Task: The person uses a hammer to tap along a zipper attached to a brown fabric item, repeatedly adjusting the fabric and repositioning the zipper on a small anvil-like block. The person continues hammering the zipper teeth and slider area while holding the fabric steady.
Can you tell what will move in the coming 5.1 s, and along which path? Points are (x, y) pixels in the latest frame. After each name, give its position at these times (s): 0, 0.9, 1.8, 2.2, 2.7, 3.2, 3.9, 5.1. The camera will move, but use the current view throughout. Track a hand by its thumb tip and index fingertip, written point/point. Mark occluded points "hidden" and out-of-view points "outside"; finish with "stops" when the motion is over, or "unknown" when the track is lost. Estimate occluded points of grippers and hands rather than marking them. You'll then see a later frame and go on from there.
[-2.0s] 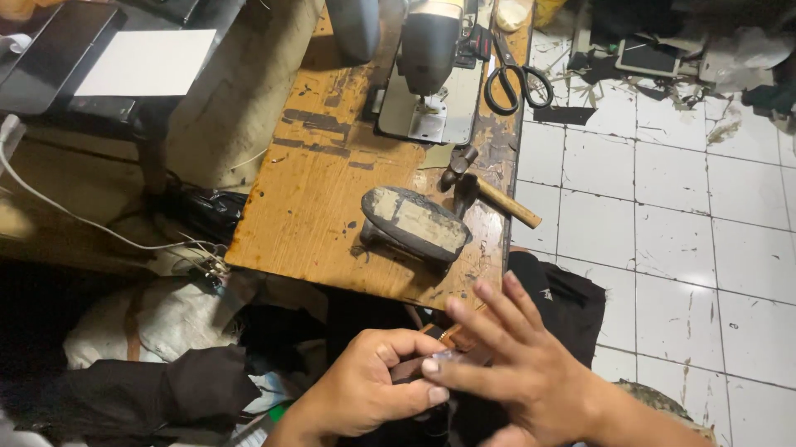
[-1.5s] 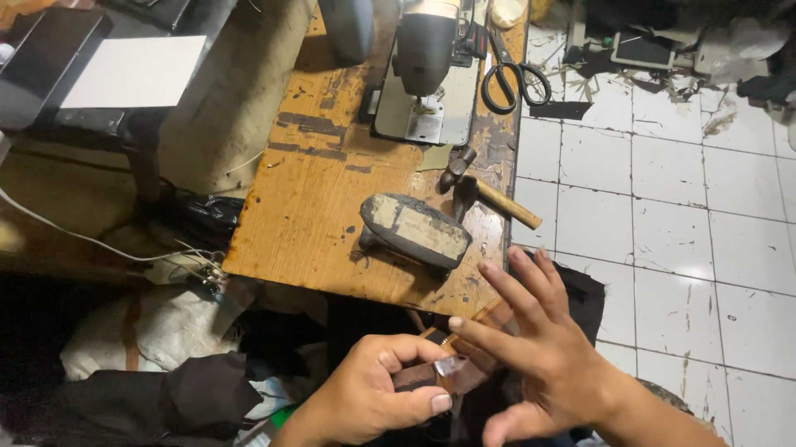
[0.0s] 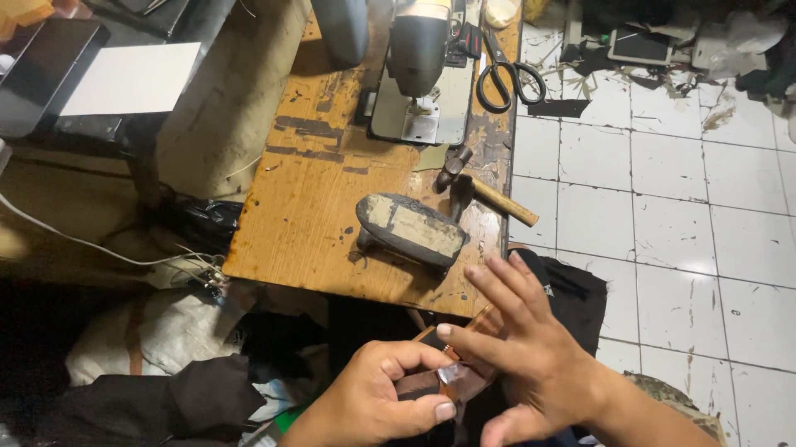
brown fabric item with leather zipper strip: (460, 375) (463, 366) (488, 335) (499, 374) (498, 363) (470, 298) (459, 246) (477, 307)
left hand: (451, 406)/(461, 381) (458, 393)/(465, 369) (472, 380)/(481, 359) (486, 428)/(495, 404) (453, 403)/(463, 363) (407, 288)/(410, 270) (406, 243)/(391, 221) (481, 321)/(464, 318)
right hand: outside/(443, 334) (513, 426)/(462, 341) (527, 423)/(467, 355) (548, 361)/(473, 318) (553, 359)/(547, 324) (476, 248)/(483, 231) (431, 197)/(425, 180) (490, 276)/(494, 276)

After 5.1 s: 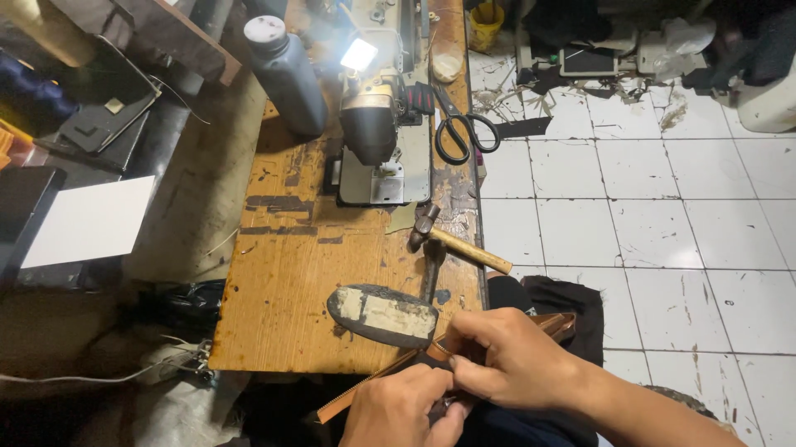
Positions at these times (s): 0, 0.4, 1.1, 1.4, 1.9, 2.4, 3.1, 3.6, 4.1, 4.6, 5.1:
ball-peen hammer with wooden handle: (456, 245) (456, 245) (454, 231) (519, 209) (496, 270) (473, 206) (412, 195) (425, 192) (436, 191) (404, 198) (393, 199)
brown fabric item with leather zipper strip: (454, 391) (464, 385) (470, 355) (470, 348) (467, 366) (455, 327) (437, 311) (444, 317) (445, 315) (441, 318) (434, 313)
left hand: (460, 405)/(445, 402) (449, 367)/(441, 369) (414, 351)/(418, 345) (409, 349)/(412, 341) (409, 350)/(411, 344) (399, 331)/(383, 303) (394, 333)/(374, 296) (391, 337)/(377, 308) (395, 319)/(363, 269) (388, 340)/(372, 315) (388, 327)/(377, 304)
right hand: (462, 358)/(465, 359) (462, 324)/(453, 329) (470, 244)/(468, 235) (508, 238)/(537, 239) (489, 311)/(491, 301) (478, 246)/(513, 225) (433, 229)/(446, 205) (432, 232)/(454, 206) (445, 230)/(458, 208) (420, 235)/(435, 211) (410, 234)/(421, 207)

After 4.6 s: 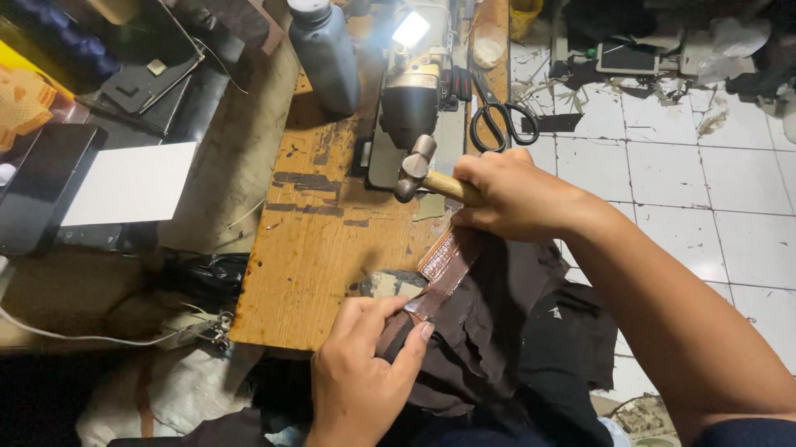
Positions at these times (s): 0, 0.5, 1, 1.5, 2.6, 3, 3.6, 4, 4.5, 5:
ball-peen hammer with wooden handle: (443, 184) (432, 184) (519, 289) (507, 284) (487, 295) (475, 295) (474, 310) (475, 310) (471, 308) (471, 317)
brown fabric item with leather zipper strip: (475, 310) (468, 305) (460, 286) (457, 288) (467, 244) (466, 246) (464, 254) (464, 252) (463, 253) (462, 258)
left hand: (422, 328)/(407, 301) (422, 314)/(412, 290) (423, 309)/(412, 288) (421, 310)/(414, 292) (413, 310)/(415, 290) (416, 308)/(415, 289) (418, 303)/(413, 290) (416, 318)/(411, 300) (416, 314)/(406, 299) (421, 311)/(407, 299)
right hand: (456, 223)/(475, 200) (446, 221)/(460, 194) (514, 331)/(502, 282) (523, 330)/(521, 273) (514, 341)/(512, 287) (508, 337)/(498, 288) (495, 342)/(493, 299) (495, 344)/(492, 300) (493, 345)/(494, 297) (491, 352)/(488, 306)

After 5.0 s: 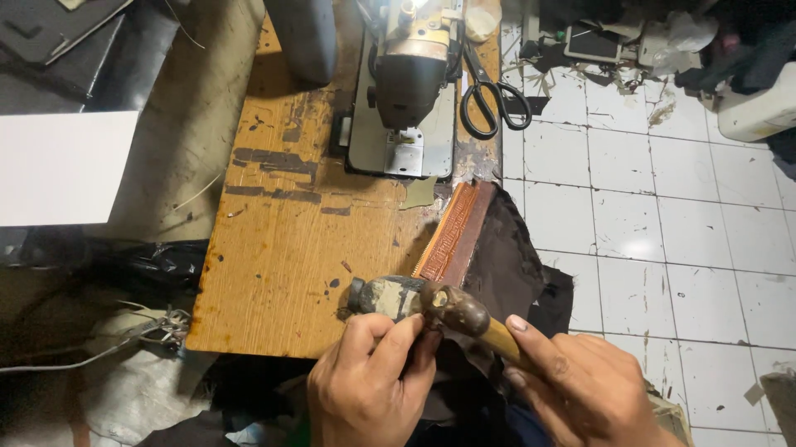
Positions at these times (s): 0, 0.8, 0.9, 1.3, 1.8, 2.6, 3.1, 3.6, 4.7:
ball-peen hammer with wooden handle: (491, 333) (488, 337) (483, 329) (483, 341) (483, 339) (477, 351) (476, 353) (482, 363) (493, 322)
brown fabric item with leather zipper strip: (483, 267) (481, 268) (482, 269) (481, 272) (477, 272) (475, 281) (475, 290) (473, 294) (486, 274)
left hand: (434, 327)/(419, 314) (426, 333)/(415, 323) (428, 332)/(415, 321) (427, 335)/(416, 323) (425, 345)/(411, 329) (420, 347)/(411, 331) (421, 356)/(409, 339) (418, 362)/(406, 339) (429, 339)/(411, 319)
right hand: (513, 371)/(515, 322) (516, 372)/(515, 325) (510, 367)/(510, 317) (507, 374)/(508, 328) (506, 372)/(505, 327) (504, 376)/(509, 342) (506, 380)/(503, 345) (509, 387)/(513, 353) (514, 358)/(519, 312)

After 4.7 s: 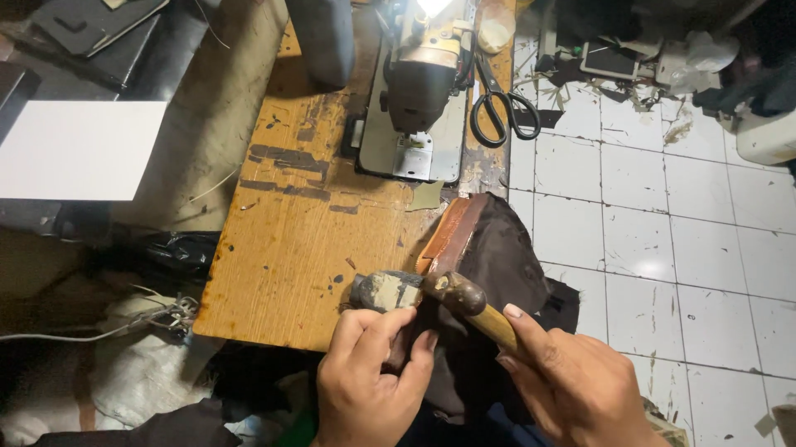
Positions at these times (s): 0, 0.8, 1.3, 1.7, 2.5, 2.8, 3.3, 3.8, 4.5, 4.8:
ball-peen hammer with wooden handle: (490, 320) (482, 331) (480, 332) (476, 326) (484, 330) (483, 321) (486, 317) (483, 316) (484, 324) (523, 262)
brown fabric item with leather zipper strip: (485, 273) (476, 275) (476, 277) (479, 282) (487, 286) (488, 282) (462, 319) (459, 328) (461, 337) (461, 323)
left hand: (426, 332)/(410, 312) (427, 329)/(415, 314) (421, 349)/(400, 321) (420, 344)/(408, 327) (422, 339)/(411, 323) (429, 325)/(417, 306) (425, 337)/(416, 320) (425, 335)/(417, 317) (424, 334)/(415, 319) (426, 349)/(414, 322)
right hand: (508, 357)/(515, 311) (501, 364)/(509, 317) (498, 365)/(500, 320) (501, 365)/(501, 317) (506, 371)/(511, 322) (505, 361)/(505, 315) (505, 358)/(508, 306) (509, 354)/(506, 307) (506, 367)/(510, 308) (485, 332)/(507, 306)

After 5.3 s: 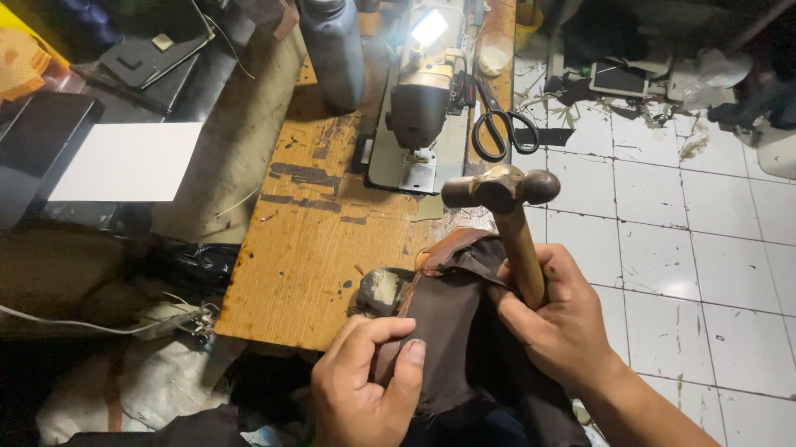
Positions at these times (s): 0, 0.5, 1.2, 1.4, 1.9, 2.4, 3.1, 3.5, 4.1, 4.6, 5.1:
ball-peen hammer with wooden handle: (514, 231) (534, 219) (523, 207) (502, 232) (545, 232) (462, 294) (464, 299) (464, 301) (465, 303) (456, 315) (463, 304)
brown fabric item with leather zipper strip: (454, 325) (465, 321) (465, 329) (453, 336) (453, 328) (448, 335) (438, 329) (440, 328) (443, 334) (441, 341) (444, 333)
left hand: (414, 343)/(410, 324) (411, 338)/(398, 304) (421, 360)/(402, 317) (416, 359)/(401, 314) (417, 323)/(404, 290) (418, 328)/(406, 295) (406, 325)/(402, 299) (405, 325)/(401, 299) (405, 326)/(400, 303) (400, 330)/(401, 302) (409, 323)/(405, 298)
right hand: (498, 289)/(511, 273) (511, 262)/(519, 250) (509, 263)/(510, 249) (490, 285)/(500, 272) (535, 273)/(536, 275) (492, 337)/(487, 291) (494, 338)/(488, 298) (497, 338)/(487, 298) (493, 338)/(489, 299) (488, 343)/(477, 310) (495, 337)/(486, 302)

